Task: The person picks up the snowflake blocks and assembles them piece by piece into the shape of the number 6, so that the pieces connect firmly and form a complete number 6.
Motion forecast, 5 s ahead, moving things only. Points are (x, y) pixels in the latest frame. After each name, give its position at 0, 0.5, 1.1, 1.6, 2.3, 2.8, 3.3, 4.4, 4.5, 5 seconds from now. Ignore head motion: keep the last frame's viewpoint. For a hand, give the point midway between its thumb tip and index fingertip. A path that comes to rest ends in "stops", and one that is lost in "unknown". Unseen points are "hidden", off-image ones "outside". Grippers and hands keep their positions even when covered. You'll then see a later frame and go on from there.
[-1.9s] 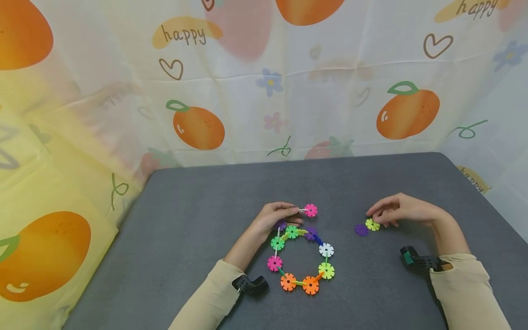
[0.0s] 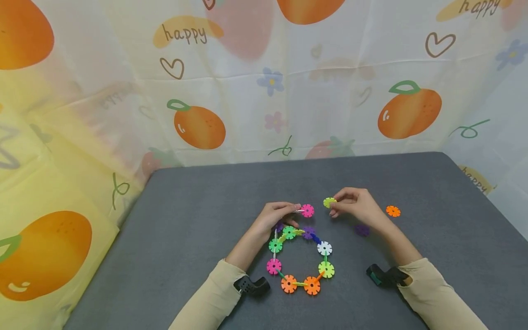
multicolored snowflake block assembly: (299, 233) (298, 231) (302, 234) (310, 241) (306, 239) stops
yellow-green snowflake block: (330, 203) (316, 210) (316, 209) (315, 209) (313, 212) stops
right hand: (326, 203) (312, 213) (312, 212) (309, 212) (309, 215) (307, 218) (307, 217) (320, 210) (327, 208) (311, 216)

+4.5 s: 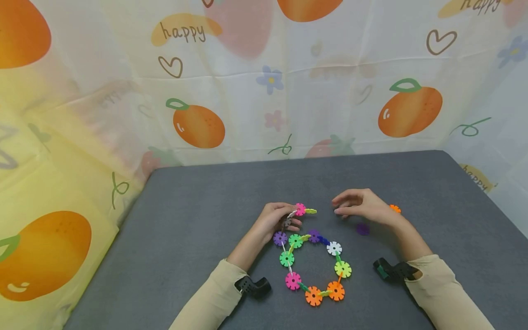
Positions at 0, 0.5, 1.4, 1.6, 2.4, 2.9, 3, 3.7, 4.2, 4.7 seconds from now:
right hand: (327, 208) (311, 215) (308, 218) (303, 218) (313, 216) (309, 219) (308, 219) (326, 211) (352, 222) (356, 223)

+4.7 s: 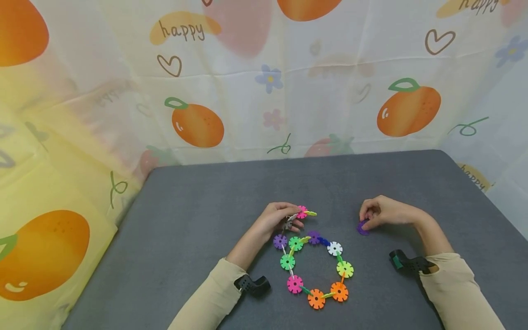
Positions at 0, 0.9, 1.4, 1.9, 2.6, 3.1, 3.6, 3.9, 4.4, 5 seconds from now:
purple snowflake block: (363, 227) (324, 211) (318, 214) (317, 211) (313, 216) (314, 212) stops
right hand: (355, 223) (321, 210) (315, 214) (316, 211) (310, 216) (315, 207) (348, 194) (368, 192) (390, 200) (389, 206)

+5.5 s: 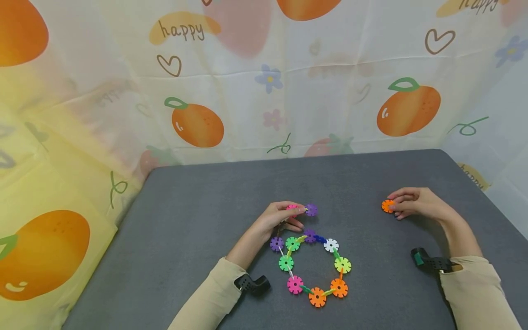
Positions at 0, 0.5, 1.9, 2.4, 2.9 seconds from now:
multicolored snowflake block assembly: (302, 238) (298, 241) (299, 249) (300, 251) hidden
yellow-green snowflake block: (305, 210) (301, 214) (293, 218) (293, 217) hidden
purple snowflake block: (311, 210) (309, 216) (303, 216) (302, 216) hidden
orange snowflake block: (389, 206) (336, 208) (312, 217) (311, 216) hidden
right hand: (383, 203) (333, 209) (308, 220) (306, 221) unknown

